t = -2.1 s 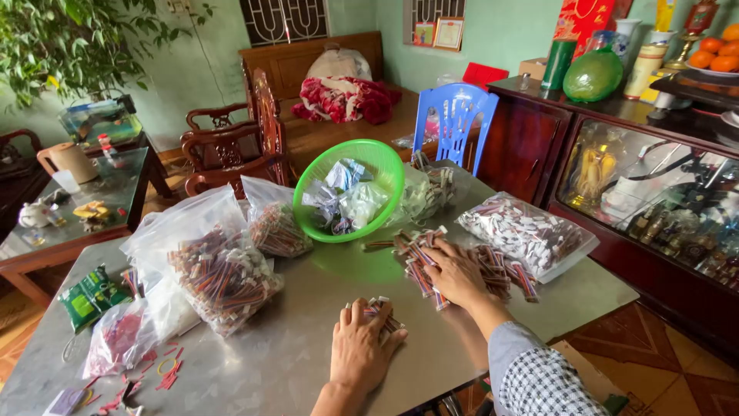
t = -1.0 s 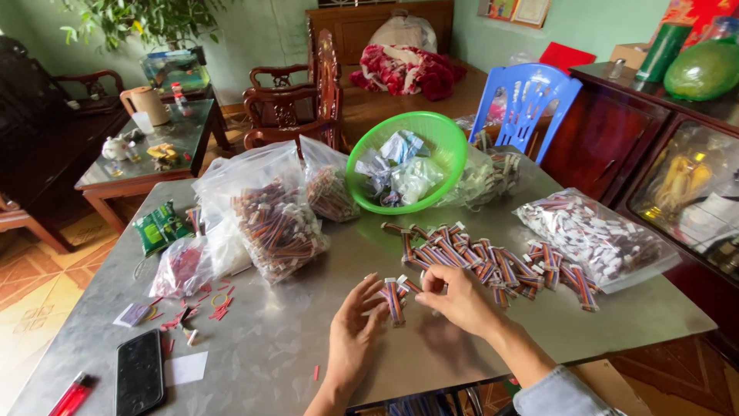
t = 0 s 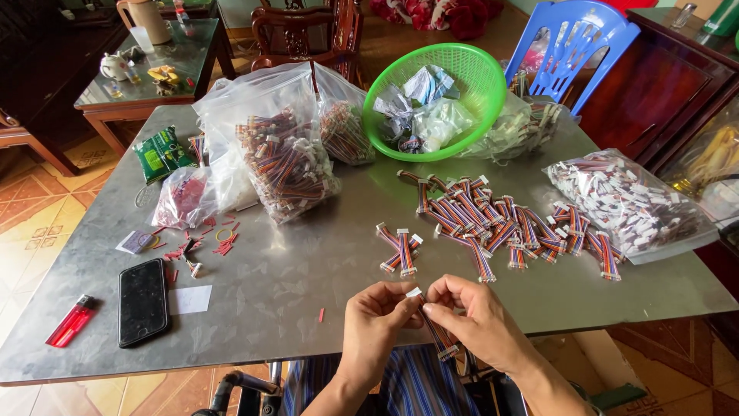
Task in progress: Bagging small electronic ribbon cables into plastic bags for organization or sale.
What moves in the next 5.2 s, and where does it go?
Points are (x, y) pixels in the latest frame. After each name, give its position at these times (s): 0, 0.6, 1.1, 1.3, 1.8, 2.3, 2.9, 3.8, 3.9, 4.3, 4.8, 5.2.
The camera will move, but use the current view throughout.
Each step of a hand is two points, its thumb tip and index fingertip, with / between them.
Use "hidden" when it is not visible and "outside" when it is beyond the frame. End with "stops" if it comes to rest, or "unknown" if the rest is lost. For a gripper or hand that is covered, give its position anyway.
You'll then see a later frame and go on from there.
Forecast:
bundle of ribbon cables: (400, 248) (400, 248) (400, 248) (400, 248) (398, 249) (400, 235) (405, 215) (363, 216) (368, 217) (372, 221) (375, 226) (376, 227)
single ribbon cable with white connectors: (433, 325) (432, 327) (427, 332) (427, 300) (425, 239) (444, 239) (450, 238) (483, 256) stops
small bunch of ribbon cables: hidden hidden hidden hidden hidden hidden hidden hidden hidden hidden (462, 198) (469, 178)
left hand: (418, 296)/(419, 289) (418, 301)/(421, 297) (414, 302)/(415, 301) (373, 275)/(375, 269) (403, 224)/(369, 231) (425, 258)/(390, 226) (395, 225)/(396, 228) (381, 219)/(376, 227) (386, 217)/(383, 226) (391, 216)/(397, 231) (385, 213)/(395, 228) (389, 212)/(408, 227)
right hand: (425, 308)/(429, 312) (432, 306)/(435, 319) (425, 308)/(425, 319) (424, 288)/(422, 306) (424, 251)/(432, 265) (442, 254)/(453, 269) (445, 253)/(452, 267) (466, 213)/(467, 218) (459, 207)/(467, 205) (397, 245)/(401, 246) (449, 198)/(477, 201) (468, 188)/(488, 183)

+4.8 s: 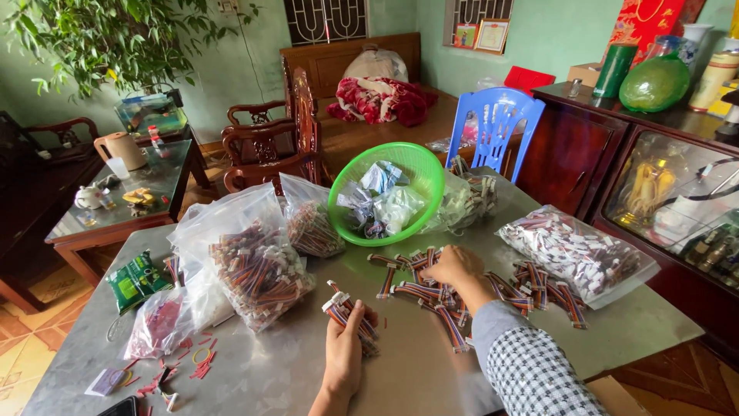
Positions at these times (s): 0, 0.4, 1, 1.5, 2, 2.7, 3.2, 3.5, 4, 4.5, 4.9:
bundle of ribbon cables: (351, 318) (352, 319) (346, 314) (339, 308) (345, 312) (335, 313) (345, 317) (342, 317) (344, 314) stops
small bunch of ribbon cables: (430, 273) (432, 253) (416, 265) hidden hidden hidden hidden hidden hidden hidden hidden
small bunch of ribbon cables: hidden hidden hidden hidden hidden hidden (499, 259) (486, 267) (485, 266) (434, 244) (384, 283)
left hand: (359, 303)/(370, 316) (361, 302)/(382, 312) (356, 296)/(364, 310) (350, 293)/(350, 305) (348, 291)/(350, 301) (337, 297)/(343, 299) (356, 302)/(355, 308) (352, 300)/(352, 322) (362, 307)/(359, 308) (377, 309)/(370, 305) (375, 314)/(368, 308)
right hand: (417, 275)/(443, 273) (433, 262)/(449, 255) (425, 274)/(424, 271) (366, 323)/(355, 308) (529, 280)/(548, 290) (520, 293)/(530, 278) (505, 263)/(511, 251) (498, 286)/(491, 247) (491, 281)/(495, 274) (437, 257)/(434, 257) (383, 294)/(385, 294)

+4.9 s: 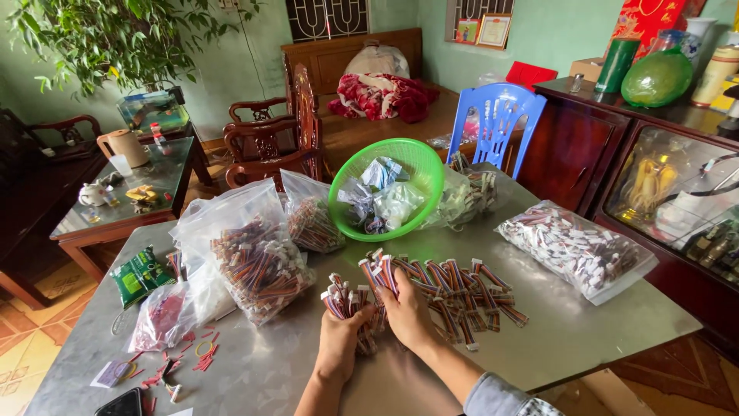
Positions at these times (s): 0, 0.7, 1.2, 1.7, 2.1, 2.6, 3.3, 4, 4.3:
bundle of ribbon cables: (348, 309) (338, 306) (336, 314) (332, 316) (348, 316) (350, 308) (332, 310) stops
small bunch of ribbon cables: hidden hidden hidden hidden hidden hidden (497, 286) (495, 251) (475, 226)
left hand: (373, 306)/(367, 300) (352, 288)/(351, 288) (340, 290)/(341, 293) (334, 296)/(334, 296) (380, 317)/(364, 306) (372, 313)/(359, 296) (351, 308)/(338, 316) stops
right hand: (381, 286)/(384, 286) (362, 319)/(356, 282) (366, 323)/(362, 298) (374, 312)/(372, 305) (366, 300)/(366, 297) (343, 306)/(334, 276) (478, 309)/(504, 266) (484, 243)/(490, 253) (472, 235)/(471, 245)

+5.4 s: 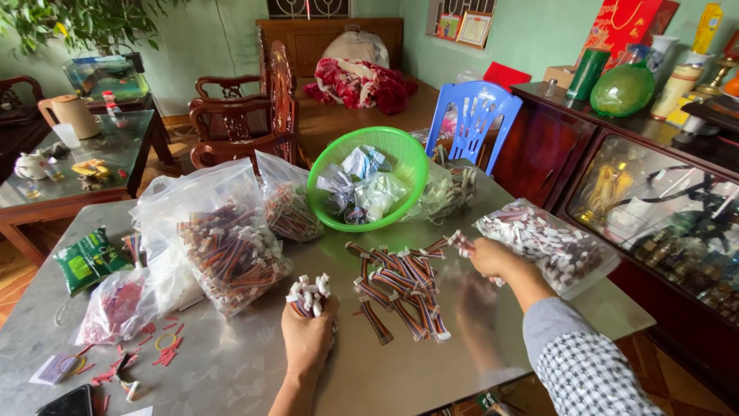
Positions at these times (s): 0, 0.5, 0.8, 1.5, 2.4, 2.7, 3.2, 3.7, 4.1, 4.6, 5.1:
bundle of ribbon cables: (309, 302) (309, 300) (308, 302) (308, 303) (312, 305) (304, 311) (307, 315) (310, 314) (324, 320) (354, 324) (350, 339)
small bunch of ribbon cables: (468, 248) (430, 242) (426, 249) (425, 245) hidden hidden hidden hidden hidden hidden hidden
left hand: (332, 303)/(316, 307) (332, 303)/(316, 310) (333, 303)/(316, 311) (331, 305)/(314, 315) (335, 299)/(330, 287) (316, 294)/(319, 288) (302, 292)/(302, 295) (340, 315)/(317, 303) (346, 329)/(330, 310) (371, 367)/(328, 294) (161, 190)/(173, 192)
right hand: (466, 248)/(478, 263) (435, 263)/(441, 250) (437, 259)/(447, 259) (427, 267)/(432, 252) (349, 311)/(333, 299) (334, 334)/(314, 304) (351, 326)/(349, 299) (364, 293)/(352, 276) (325, 353)/(329, 253) (334, 332)/(326, 302) (336, 344)/(321, 332)

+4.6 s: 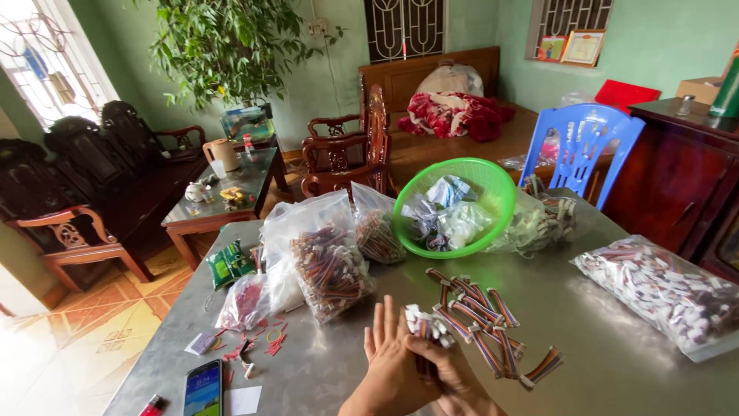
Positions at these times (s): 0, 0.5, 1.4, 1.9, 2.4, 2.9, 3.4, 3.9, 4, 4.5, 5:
large clear zip bag of ribbon cables: (328, 265) (330, 264) (414, 324) (389, 345) (401, 345) (399, 349) (391, 346) (391, 338) (394, 337) (384, 322) (390, 347)
bundle of ribbon cables: (426, 337) (422, 352) (457, 373) (477, 374) (467, 361) (459, 358) (449, 349) (429, 340) (429, 340) hidden hidden
left hand: (441, 383)/(405, 307) (281, 209)/(289, 210) (403, 273)/(389, 287) (447, 371)/(448, 346) (437, 386)/(434, 334) (441, 386)/(444, 353) (452, 398)/(451, 388) (386, 350)/(414, 351) (379, 344)/(404, 344) (340, 279)/(365, 275) (338, 308)/(362, 308)
right hand: (407, 341)/(402, 314) (408, 354)/(396, 342) (426, 358)/(421, 372) (452, 347)/(446, 360) (449, 333)/(451, 331) (445, 348)/(461, 353) (435, 325)/(439, 331) (460, 348)/(489, 344) (461, 340)/(483, 320) (444, 282)/(441, 242) (433, 275)/(436, 279)

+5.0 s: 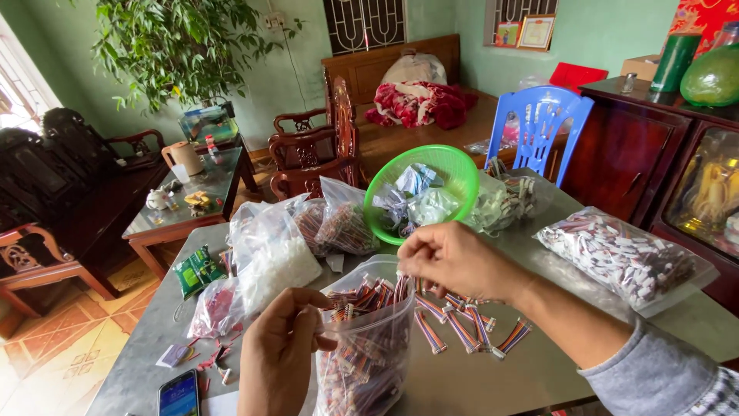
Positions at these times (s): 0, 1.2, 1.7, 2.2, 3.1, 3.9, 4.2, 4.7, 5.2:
large clear zip bag of ribbon cables: (363, 344) (357, 344) (356, 346) (364, 348) (360, 350) (359, 344) (358, 343) (355, 347) (374, 332)
left hand: (306, 312)/(331, 308) (293, 319)/(318, 316) (302, 308)/(324, 322) (314, 335)/(321, 337) (307, 329)/(308, 334) (306, 331)/(310, 330) (304, 334)/(309, 329) (298, 334)/(300, 334) (357, 338)/(352, 335)
right hand: (401, 268)/(404, 272) (391, 272)/(398, 274) (384, 289)/(374, 292) (417, 285)/(407, 306) (426, 302)/(418, 312) (404, 301)/(393, 309) (412, 262)/(409, 272) (388, 313)/(399, 276) (375, 253)/(384, 261)

